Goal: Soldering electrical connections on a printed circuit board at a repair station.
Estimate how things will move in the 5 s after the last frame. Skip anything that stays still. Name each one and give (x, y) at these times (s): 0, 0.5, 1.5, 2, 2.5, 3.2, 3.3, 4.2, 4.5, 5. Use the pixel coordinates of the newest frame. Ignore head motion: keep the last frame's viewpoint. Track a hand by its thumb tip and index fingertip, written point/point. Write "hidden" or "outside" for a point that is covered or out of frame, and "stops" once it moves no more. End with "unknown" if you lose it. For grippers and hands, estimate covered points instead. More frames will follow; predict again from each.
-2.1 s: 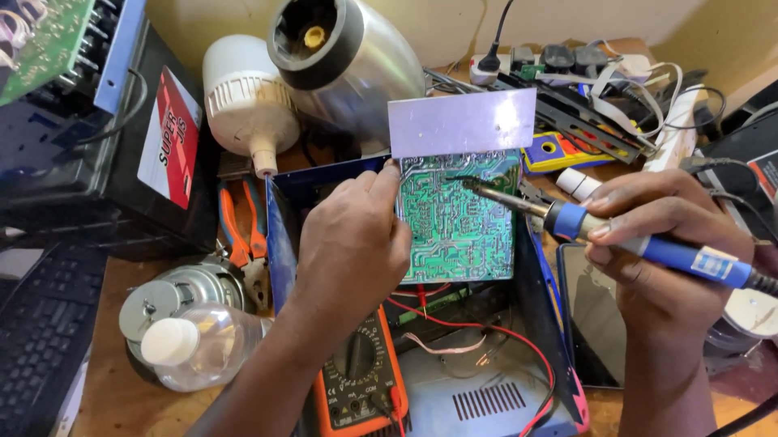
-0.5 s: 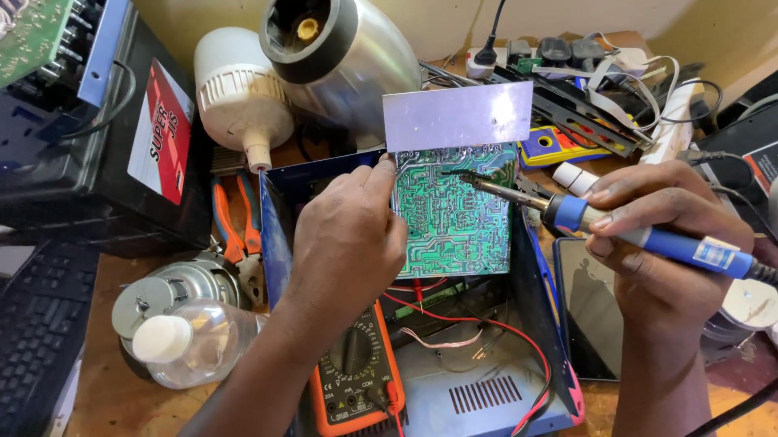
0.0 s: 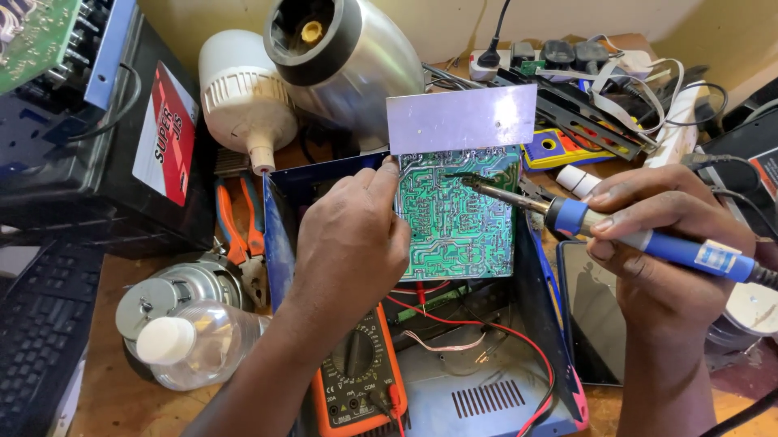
blue soldering iron: (596, 225) (591, 220) (624, 218) (601, 220) (604, 219) (633, 165) (573, 163) (595, 235) (585, 231) (580, 230)
green circuit board with metal heat sink: (459, 187) (459, 188) (459, 188) (458, 188) (457, 188) (407, 198) (403, 190) (448, 191) stops
left hand: (391, 218)/(397, 168) (390, 218)/(396, 169) (388, 219)/(399, 173) (392, 219)/(398, 166) (392, 219)/(398, 167) (347, 229)/(347, 177) (342, 223)/(343, 175) (386, 221)/(385, 164) stops
right hand: (593, 245)/(607, 229) (589, 239)/(602, 225) (620, 240)/(633, 228) (602, 239)/(614, 225) (607, 240)/(615, 224) (654, 194)/(662, 172) (551, 166)/(560, 162) (595, 271)/(606, 239) (588, 263)/(591, 229) (578, 256)/(584, 229)

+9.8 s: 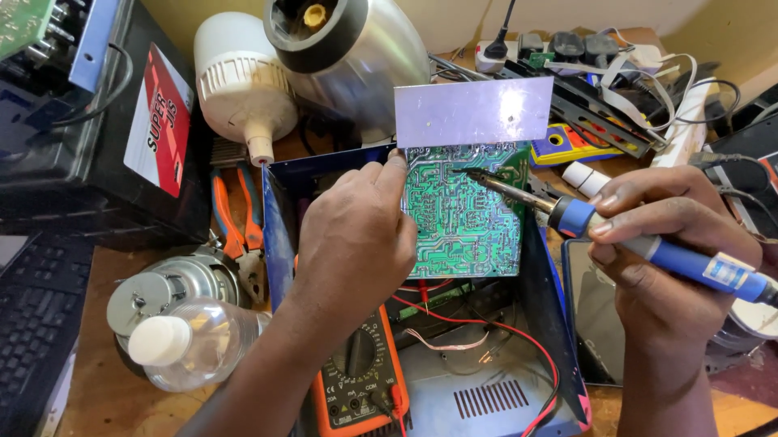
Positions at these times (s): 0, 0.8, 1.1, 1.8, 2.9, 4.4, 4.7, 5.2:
blue soldering iron: (602, 228) (596, 228) (599, 229) (599, 227) (632, 229) (613, 228) (607, 233) (621, 231)
right hand: (597, 246)/(602, 231) (595, 243)/(598, 231) (598, 245)/(604, 232) (595, 242)/(602, 230) (631, 258)/(640, 236) (607, 251)/(616, 229) (597, 256)/(607, 240) (623, 253)/(625, 239)

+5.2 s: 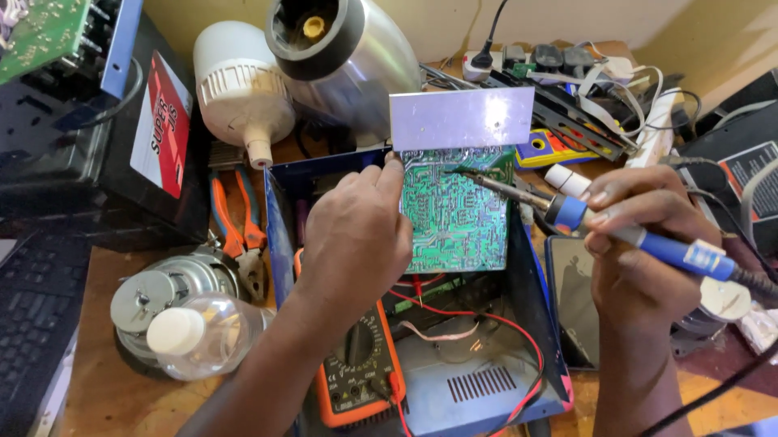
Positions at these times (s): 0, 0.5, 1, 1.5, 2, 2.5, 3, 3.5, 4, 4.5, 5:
blue soldering iron: (593, 222) (594, 213) (589, 213) (584, 219) (584, 221) (586, 220) (608, 213) (623, 203) (611, 201) (607, 205) (601, 208)
right hand: (595, 242)/(597, 229) (595, 236)/(598, 218) (588, 237)/(594, 216) (581, 232)/(588, 227) (580, 239)/(586, 227) (583, 235)/(588, 225) (616, 242)/(619, 220) (625, 227)/(635, 210) (610, 220)/(625, 208) (603, 232)/(620, 211) (595, 233)/(610, 215)

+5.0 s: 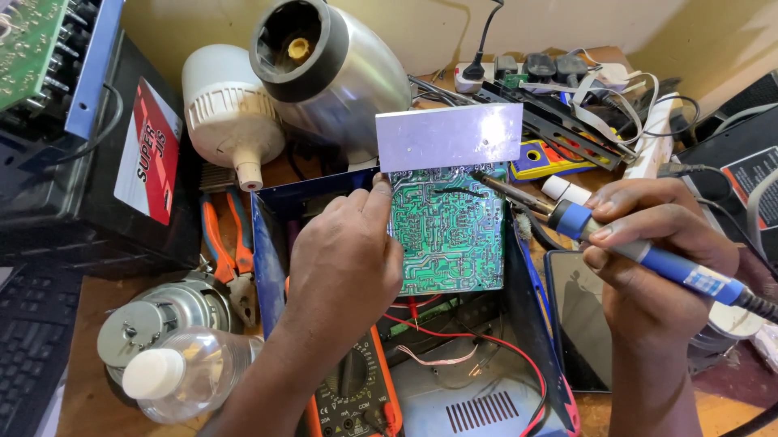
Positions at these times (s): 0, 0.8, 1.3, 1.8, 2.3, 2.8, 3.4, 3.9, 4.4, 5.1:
blue soldering iron: (596, 231) (598, 232) (604, 228) (608, 226) (607, 228) (612, 227) (612, 225) (621, 224) stops
right hand: (591, 258)/(606, 238) (593, 259)/(607, 237) (602, 255)/(616, 237) (604, 250)/(620, 232) (602, 251)/(617, 234) (610, 253)/(620, 234) (608, 251)/(624, 228) (621, 250)/(634, 226) stops

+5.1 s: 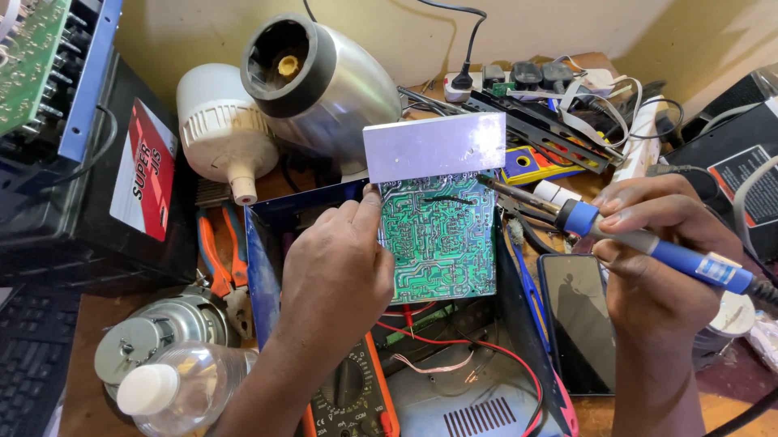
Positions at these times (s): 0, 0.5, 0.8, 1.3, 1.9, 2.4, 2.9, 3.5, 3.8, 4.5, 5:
blue soldering iron: (604, 227) (609, 226) (607, 228) (603, 228) (598, 233) stops
right hand: (604, 257)/(616, 226) (608, 254)/(619, 226) (606, 258)/(616, 229) (601, 257)/(615, 229) (594, 257)/(604, 233) stops

